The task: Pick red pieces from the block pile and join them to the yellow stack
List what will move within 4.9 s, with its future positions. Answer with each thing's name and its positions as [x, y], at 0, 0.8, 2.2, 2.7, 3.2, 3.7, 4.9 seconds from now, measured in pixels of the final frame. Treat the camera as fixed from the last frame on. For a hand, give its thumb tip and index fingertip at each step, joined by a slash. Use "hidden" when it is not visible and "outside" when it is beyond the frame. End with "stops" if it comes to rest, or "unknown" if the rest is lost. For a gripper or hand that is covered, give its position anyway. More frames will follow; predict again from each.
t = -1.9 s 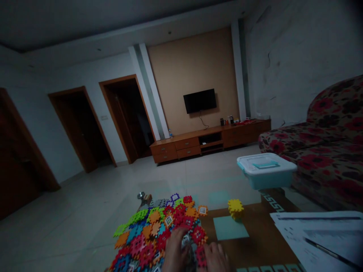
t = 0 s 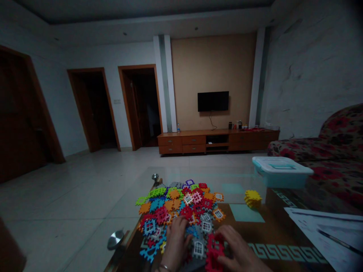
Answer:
stack of red block pieces: [215, 252] [213, 257] [219, 259] [216, 259] [211, 259] [213, 263] [211, 242]
left hand: [186, 239]/[190, 225] [186, 237]/[188, 222] [212, 263]/[216, 253] outside/[211, 237] [191, 263]/[201, 247] [189, 240]/[192, 230] [175, 226]/[179, 209]
right hand: [220, 257]/[214, 243] [206, 209]/[204, 199] [214, 209]/[209, 208] [219, 225]/[207, 214] outside/[202, 255] outside/[202, 257] [212, 230]/[208, 230]

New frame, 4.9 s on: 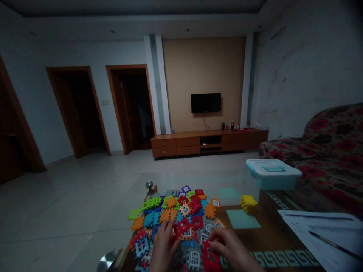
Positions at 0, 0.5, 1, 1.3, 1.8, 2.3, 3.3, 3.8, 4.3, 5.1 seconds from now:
stack of red block pieces: [210, 257] [210, 267] [213, 264] [212, 258] [209, 248] [205, 253] hidden hidden [212, 256] [209, 266]
left hand: [173, 243]/[176, 222] [198, 271]/[202, 242] [198, 259]/[200, 237] [182, 232]/[184, 218] [182, 229]/[185, 219] [199, 254]/[199, 230] [185, 204]/[192, 197] [183, 226]/[182, 218] [172, 247]/[176, 232] [199, 271]/[208, 247]
right hand: [211, 245]/[208, 245] [220, 263]/[213, 256] [211, 231]/[204, 226] [197, 227]/[193, 215] [213, 254]/[206, 237] [228, 248]/[217, 230] [193, 210]/[190, 206] unknown

